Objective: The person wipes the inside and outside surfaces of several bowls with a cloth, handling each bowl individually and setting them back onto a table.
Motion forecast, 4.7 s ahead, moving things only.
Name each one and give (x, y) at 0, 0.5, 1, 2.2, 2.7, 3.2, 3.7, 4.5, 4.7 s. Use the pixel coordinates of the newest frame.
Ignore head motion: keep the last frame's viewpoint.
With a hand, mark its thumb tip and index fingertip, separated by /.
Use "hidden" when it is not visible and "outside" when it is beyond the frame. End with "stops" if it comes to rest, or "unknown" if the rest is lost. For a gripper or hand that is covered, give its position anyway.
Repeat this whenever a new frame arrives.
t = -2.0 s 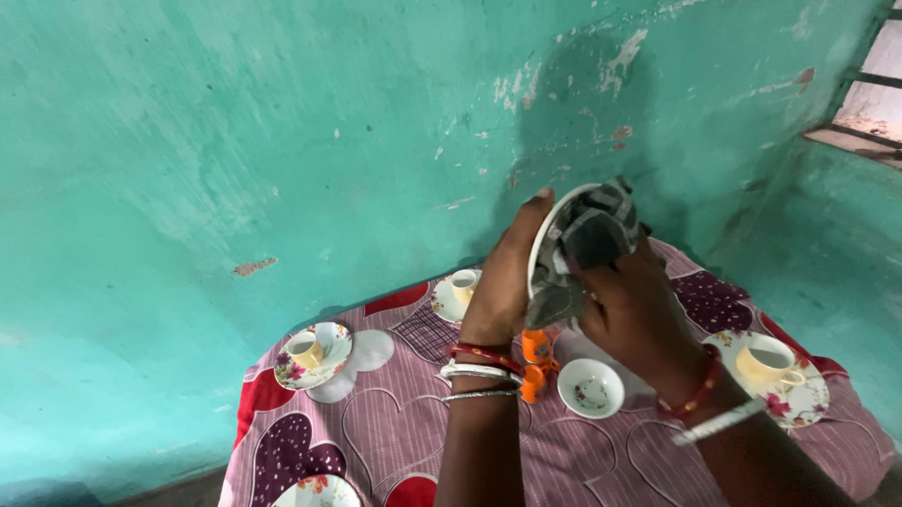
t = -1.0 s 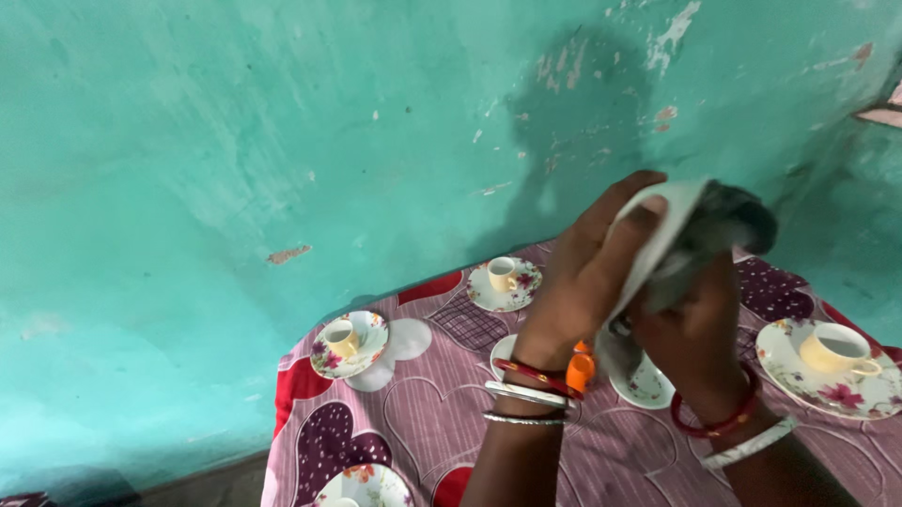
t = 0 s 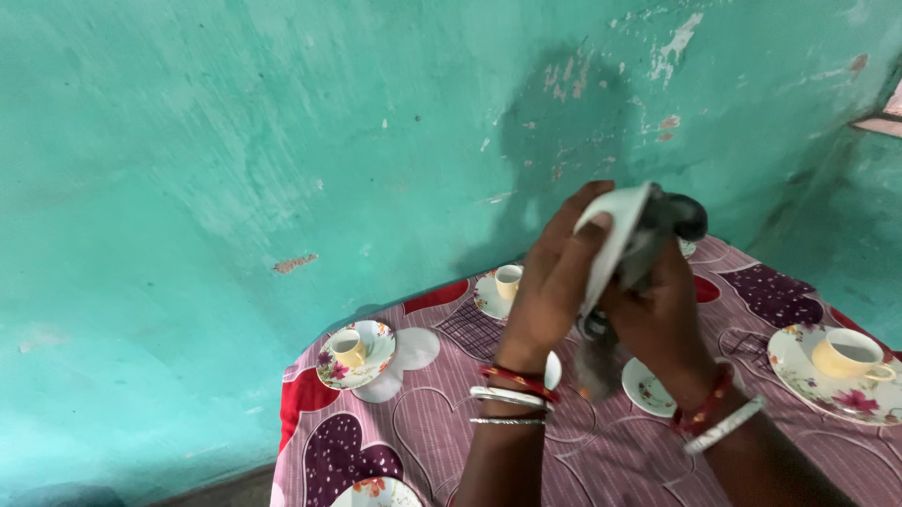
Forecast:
plain white bowl: (613, 237) (598, 249) (616, 246) (557, 280) (575, 283) (599, 286) (587, 274) (576, 245) (569, 283)
dark gray striped cloth: (645, 253) (633, 305) (628, 291) (623, 248) (520, 257) (626, 300) (651, 290) (634, 305) (619, 296)
left hand: (596, 223)/(609, 193) (575, 226)/(600, 204) (604, 238)/(611, 193) (512, 242)/(533, 234) (474, 244)/(506, 208) (585, 237)/(579, 293) (522, 231)/(560, 247) (502, 254)/(537, 228) (519, 228)/(538, 267)
right hand: (598, 275)/(609, 233) (611, 288)/(608, 259) (597, 287)/(605, 248) (593, 257)/(614, 207) (541, 314)/(518, 255) (643, 198)/(606, 207) (648, 215)/(624, 209) (649, 228)/(616, 241) (610, 217)/(591, 225)

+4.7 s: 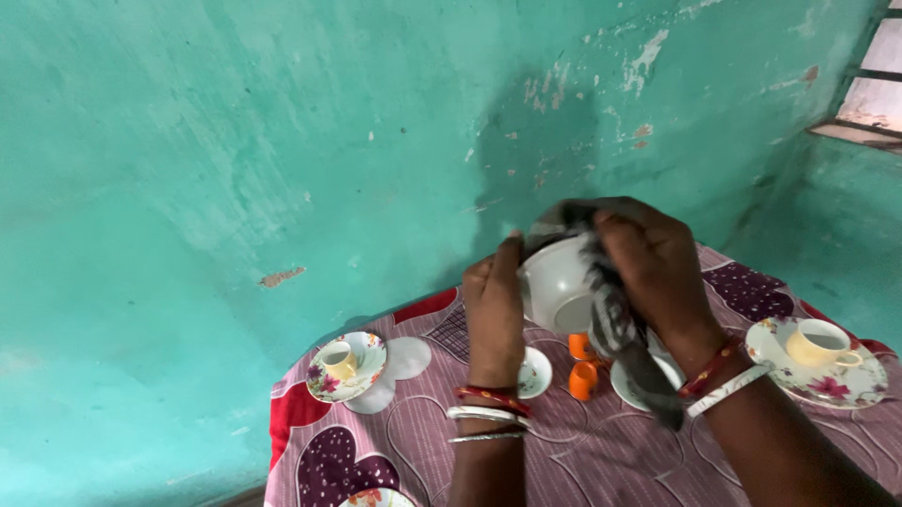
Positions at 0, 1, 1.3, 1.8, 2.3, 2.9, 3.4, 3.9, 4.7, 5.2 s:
plain white bowl: (561, 286) (566, 269) (571, 273) (580, 280) (579, 247) (557, 260) (574, 256) (562, 254) (525, 247) (582, 241)
dark gray striped cloth: (609, 296) (610, 280) (566, 221) (633, 293) (619, 292) (573, 336) (613, 334) (587, 325) (570, 290) (634, 237)
left hand: (511, 235)/(530, 272) (525, 234)/(554, 222) (497, 231)/(531, 213) (555, 245)/(554, 298) (511, 231)/(524, 243) (516, 240)/(562, 233) (600, 247)/(594, 210) (578, 226)/(590, 203) (495, 212)/(532, 210) (527, 225)/(560, 225)
right hand: (597, 222)/(580, 229) (606, 206)/(585, 201) (564, 287)/(563, 221) (637, 190)/(605, 207) (666, 210)/(642, 227) (563, 305)/(541, 285) (608, 241)/(581, 241) (573, 274)/(563, 250) (556, 318)/(550, 276) (644, 211)/(639, 211)

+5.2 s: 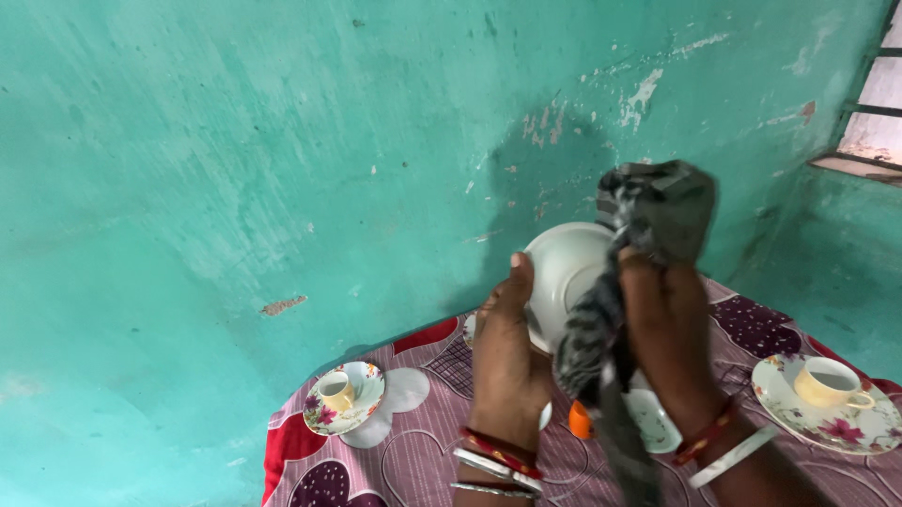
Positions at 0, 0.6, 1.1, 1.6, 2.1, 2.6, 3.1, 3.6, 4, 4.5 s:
plain white bowl: (568, 279) (581, 282) (556, 327) (566, 288) (556, 314) (576, 277) (551, 297) (565, 359) (554, 319) (525, 320)
dark gray striped cloth: (620, 275) (625, 318) (594, 356) (623, 344) (591, 352) (643, 347) (579, 320) (599, 346) (605, 335) (594, 334)
left hand: (513, 262)/(547, 262) (524, 260)/(537, 330) (536, 274)/(553, 319) (498, 286)/(523, 278) (539, 268)/(546, 327) (503, 288)/(527, 278) (512, 282)/(544, 281) (568, 298)/(566, 339) (578, 318)/(560, 287) (495, 317)/(540, 292)
right hand: (628, 250)/(625, 249) (631, 243)/(612, 236) (588, 290)/(585, 273) (634, 266)/(638, 239) (578, 287)/(577, 262) (638, 248)/(616, 247) (582, 258)/(593, 218) (591, 262)/(577, 260) (633, 275)/(614, 274) (600, 268)/(590, 254)

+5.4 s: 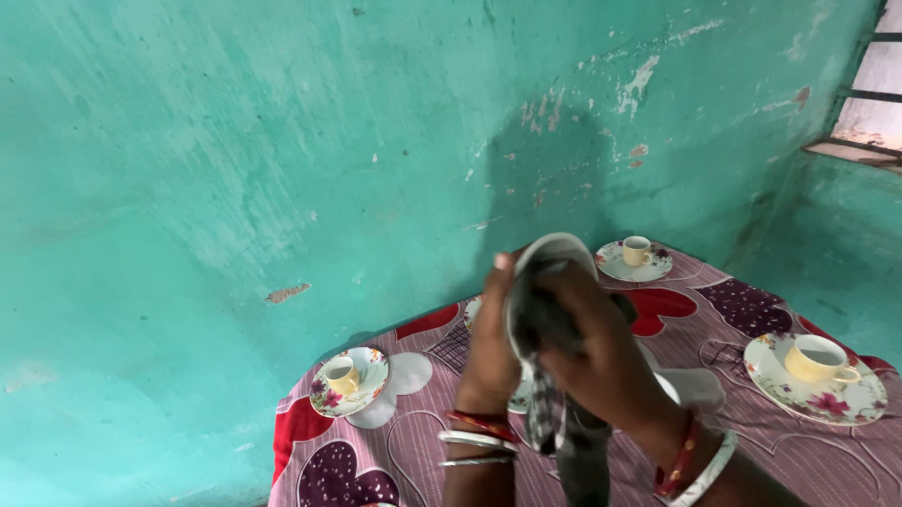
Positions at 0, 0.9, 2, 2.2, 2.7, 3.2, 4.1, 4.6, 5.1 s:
plain white bowl: (547, 279) (542, 282) (552, 279) (549, 275) (560, 267) (529, 276) (550, 279) (563, 281) (568, 318)
dark gray striped cloth: (552, 352) (544, 339) (581, 334) (620, 352) (627, 309) (577, 332) (560, 314) (653, 348) (611, 357)
left hand: (496, 260)/(555, 252) (509, 242)/(567, 263) (557, 262)/(563, 230) (576, 279)/(543, 224) (507, 252)/(488, 235) (487, 254)/(499, 248) (483, 259)/(551, 227) (497, 262)/(528, 296) (546, 273)/(551, 318)
right hand: (530, 332)/(530, 287) (532, 349)/(530, 298) (562, 298)/(563, 251) (585, 281)/(569, 275) (610, 266)/(599, 247) (582, 286)/(580, 235) (540, 285)/(533, 240) (628, 249)/(604, 253) (589, 262)/(605, 276)

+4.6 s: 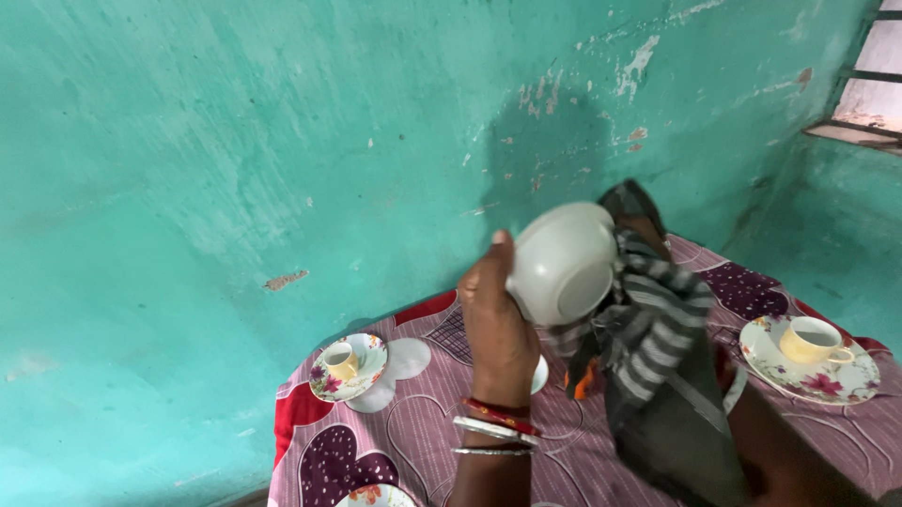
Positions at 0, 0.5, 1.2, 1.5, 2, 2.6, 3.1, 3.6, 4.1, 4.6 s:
plain white bowl: (561, 263) (565, 298) (552, 257) (555, 304) (562, 294) (570, 281) (541, 272) (548, 266) (518, 270) (506, 257)
dark gray striped cloth: (651, 331) (607, 336) (631, 327) (610, 329) (547, 262) (618, 335) (552, 349) (589, 370) (544, 321) (553, 312)
left hand: (494, 243)/(525, 277) (542, 253)/(548, 299) (453, 261)/(513, 250) (533, 259)/(548, 304) (502, 253)/(530, 238) (571, 255)/(539, 249) (488, 239)/(545, 239) (573, 275)/(560, 220) (499, 256)/(529, 216) (472, 231)/(490, 201)
right hand: (627, 231)/(604, 236) (586, 242)/(603, 257) (613, 228)/(597, 236) (583, 232)/(560, 229) (541, 287)/(533, 222) (629, 229)/(613, 257) (533, 316)/(526, 284) (578, 287)/(548, 284) (527, 313)/(515, 258) (517, 348)/(507, 315)

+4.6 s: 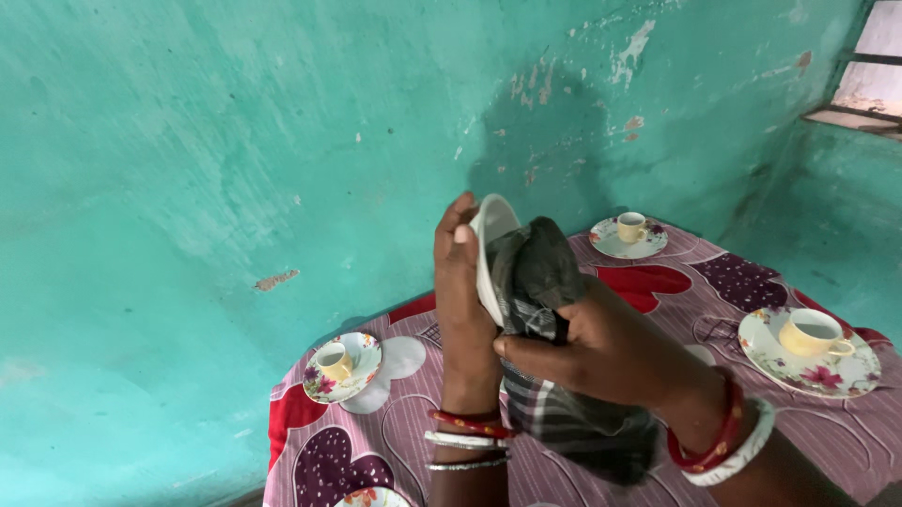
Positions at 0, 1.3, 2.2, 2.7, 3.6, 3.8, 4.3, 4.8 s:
plain white bowl: (493, 253) (502, 241) (554, 246) (545, 261) (561, 265) (551, 259) (552, 301) (477, 261)
dark gray striped cloth: (543, 310) (563, 243) (602, 306) (579, 319) (608, 321) (595, 316) (643, 245) (508, 288)
left hand: (456, 227)/(476, 195) (434, 219)/(519, 198) (480, 249)/(515, 259) (482, 227)/(506, 282) (512, 237)/(520, 249) (499, 242)/(511, 240) (507, 271)/(561, 263) (445, 255)/(505, 237)
right hand: (506, 348)/(496, 314) (527, 271)/(526, 217) (615, 198)/(594, 198) (587, 212)/(582, 192) (624, 206)/(606, 210) (603, 239)/(601, 244) (715, 161)/(712, 159) (535, 332)/(483, 272)

